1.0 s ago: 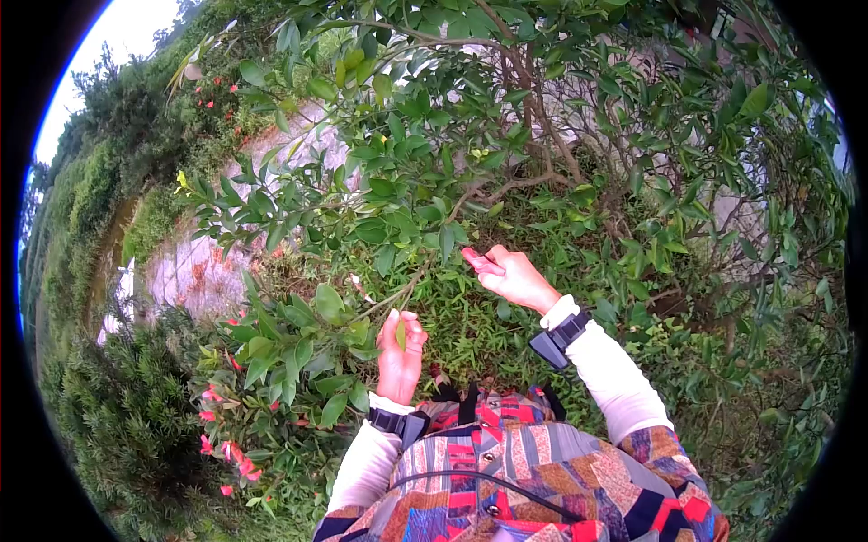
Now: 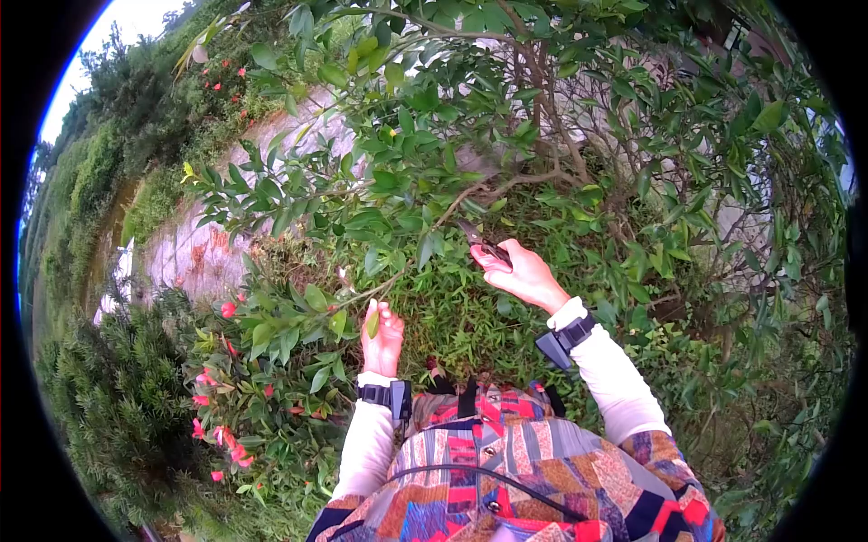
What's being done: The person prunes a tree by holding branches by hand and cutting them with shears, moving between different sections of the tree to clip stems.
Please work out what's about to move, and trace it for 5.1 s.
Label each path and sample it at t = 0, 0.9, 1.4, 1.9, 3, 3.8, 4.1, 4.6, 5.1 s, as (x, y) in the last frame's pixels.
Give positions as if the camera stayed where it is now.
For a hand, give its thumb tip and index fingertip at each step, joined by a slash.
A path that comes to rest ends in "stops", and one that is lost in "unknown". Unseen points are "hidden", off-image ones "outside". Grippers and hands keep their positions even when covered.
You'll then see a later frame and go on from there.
red-handled pruning shears: (484, 248) (477, 230) (457, 258) (457, 261) (453, 263) (512, 275) (512, 301) (514, 319) (485, 327)
leafy tree branch: (330, 312) (353, 344) (366, 351) (367, 350) (357, 349) (327, 294) (337, 279) (343, 292) (344, 294)
left hand: (368, 297)/(378, 302) (389, 317)/(402, 321) (401, 322)/(415, 328) (403, 322)/(417, 329) (398, 319)/(413, 328) (379, 284)/(400, 291) (404, 286)/(430, 290) (408, 368)/(415, 363) (374, 343)/(370, 324)
right hand: (487, 272)/(499, 252) (487, 271)/(497, 221) (461, 264)/(475, 236) (474, 270)/(473, 242) (471, 271)/(471, 251) (524, 298)/(520, 279) (528, 326)/(521, 305) (532, 343)/(521, 320) (505, 353)/(495, 324)

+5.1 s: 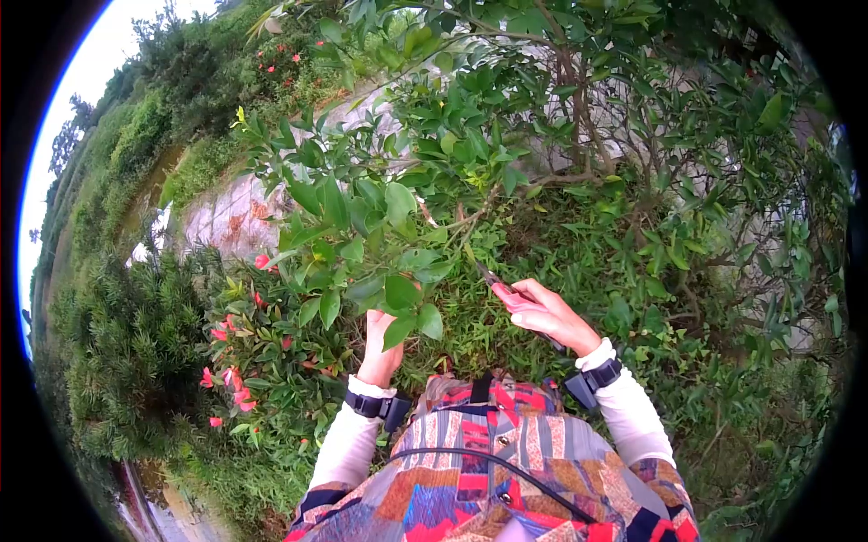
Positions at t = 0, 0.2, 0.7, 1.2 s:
red-handled pruning shears: (500, 289) (491, 289) (483, 283) (487, 281)
left hand: (395, 294)/(394, 278) (417, 286)/(429, 279) (417, 287)/(437, 278) (442, 288)/(450, 284)
right hand: (516, 313)/(510, 290) (503, 317)/(502, 286) (496, 314)/(499, 278) (501, 302)/(492, 281)

